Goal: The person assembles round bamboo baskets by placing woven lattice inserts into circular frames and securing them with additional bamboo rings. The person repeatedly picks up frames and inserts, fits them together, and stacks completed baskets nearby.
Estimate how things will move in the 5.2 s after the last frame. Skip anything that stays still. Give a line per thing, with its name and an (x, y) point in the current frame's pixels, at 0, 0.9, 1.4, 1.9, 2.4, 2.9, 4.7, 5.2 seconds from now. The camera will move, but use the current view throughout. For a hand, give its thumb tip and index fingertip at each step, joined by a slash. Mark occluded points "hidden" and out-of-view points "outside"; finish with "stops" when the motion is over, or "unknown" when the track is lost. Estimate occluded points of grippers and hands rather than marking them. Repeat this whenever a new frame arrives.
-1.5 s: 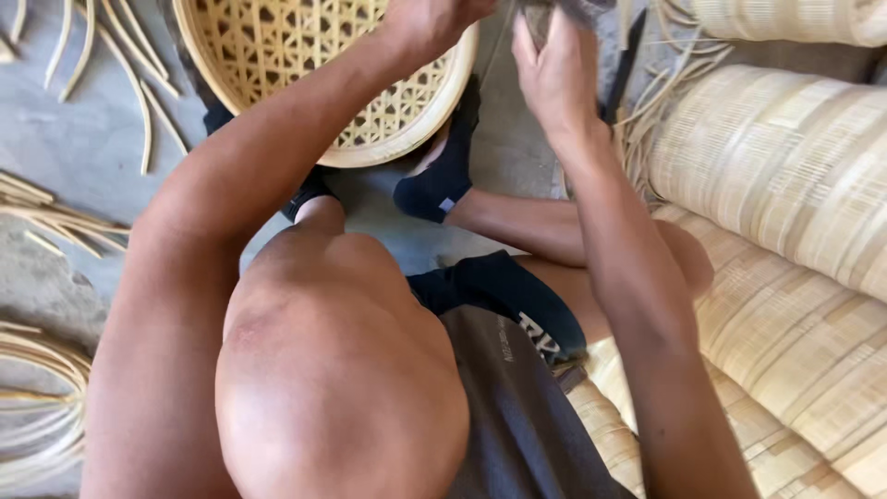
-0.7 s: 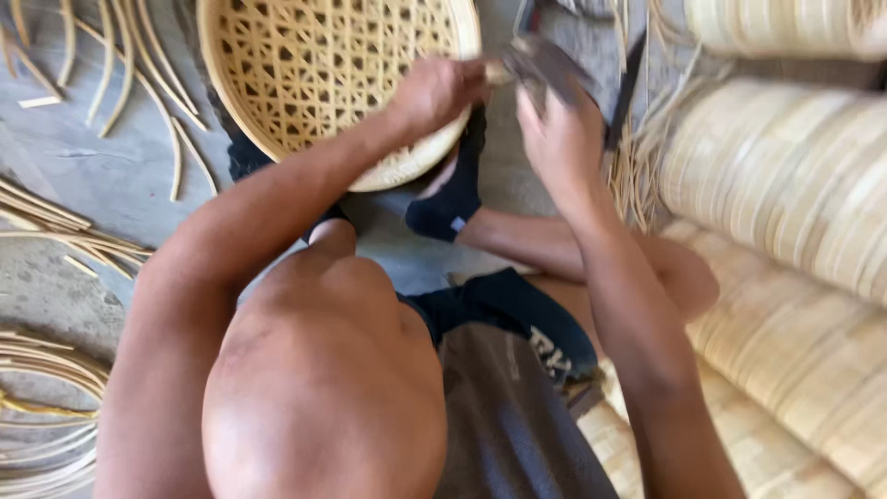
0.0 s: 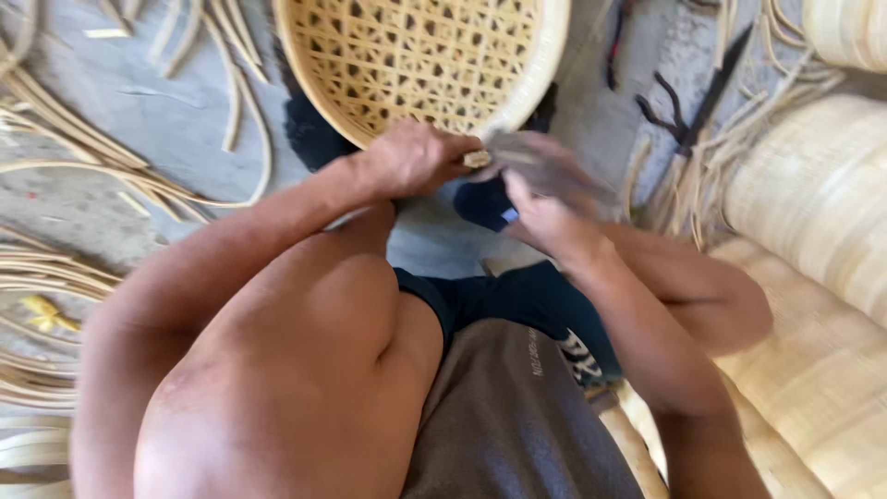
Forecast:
round bamboo basket with lattice bottom: (420, 42) (420, 42) outside (429, 29) outside (446, 5) hidden hidden
metal-headed hammer: (543, 169) outside outside (640, 35) (701, 130) stops
red-faced wooden block: (475, 159) outside outside (186, 56) stops
left hand: (460, 173)/(469, 150) outside outside (266, 96)/(263, 73) (394, 154)/(401, 144) (409, 140)/(414, 134) unknown
right hand: (518, 180)/(526, 156) outside outside (571, 90)/(594, 66) (471, 151)/(472, 146) (477, 146)/(483, 143) outside unknown

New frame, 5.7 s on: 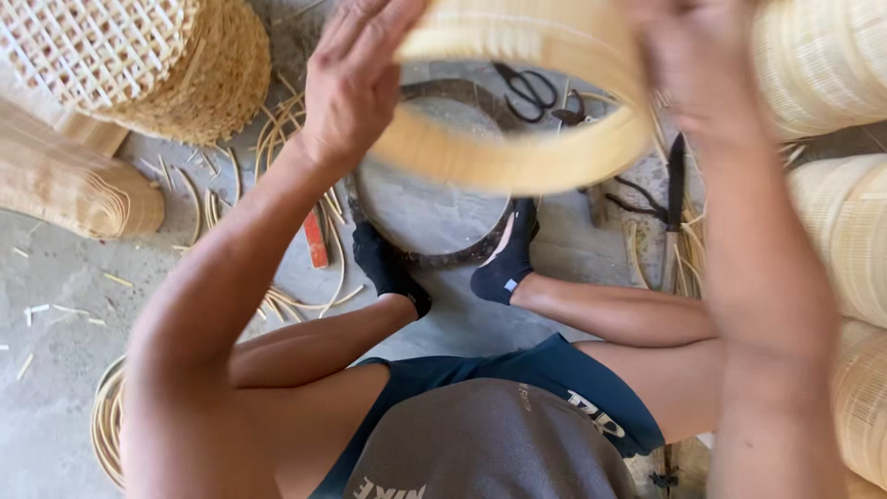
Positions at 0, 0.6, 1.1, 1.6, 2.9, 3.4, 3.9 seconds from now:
circular bamboo frame: (499, 83) (420, 162) (420, 132) (380, 63) (435, 182) (429, 183) (423, 185)
left hand: (389, 74)/(403, 12) (353, 109)/(352, 90) (320, 75)/(339, 94) (398, 175)/(399, 154) (375, 128)/(374, 119) unknown
right hand: (586, 8)/(575, 3) (446, 85)/(454, 79) (515, 43)/(493, 62) (478, 81)/(503, 48) unknown

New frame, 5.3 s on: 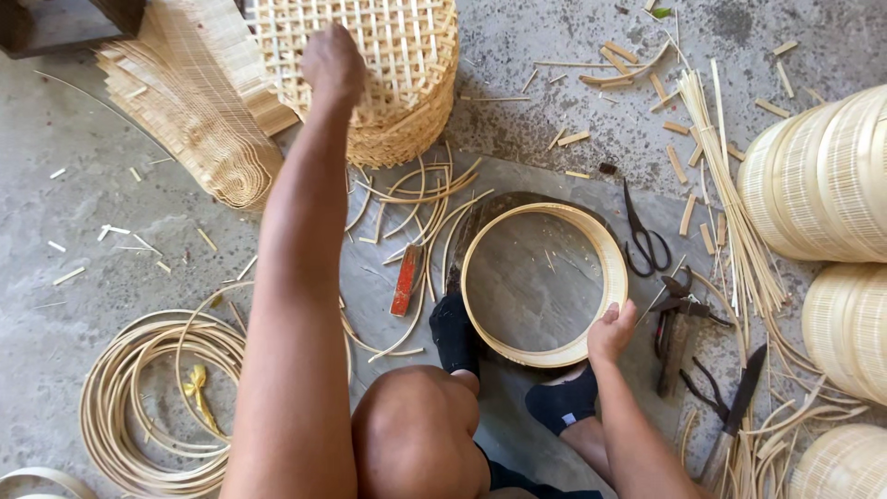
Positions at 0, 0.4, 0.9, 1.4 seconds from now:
circular bamboo frame: (543, 284) (536, 278) (539, 248) (539, 248)
woven bamboo lattice insert: (358, 42) (438, 50) (547, 153) (555, 243)
left hand: (341, 51)/(343, 60) (400, 106)/(392, 110) (512, 211)/(505, 212) (440, 204)/(444, 206)
right hand: (614, 304)/(626, 297) (598, 249)/(615, 232) (537, 186)/(553, 187) (549, 259)/(567, 256)

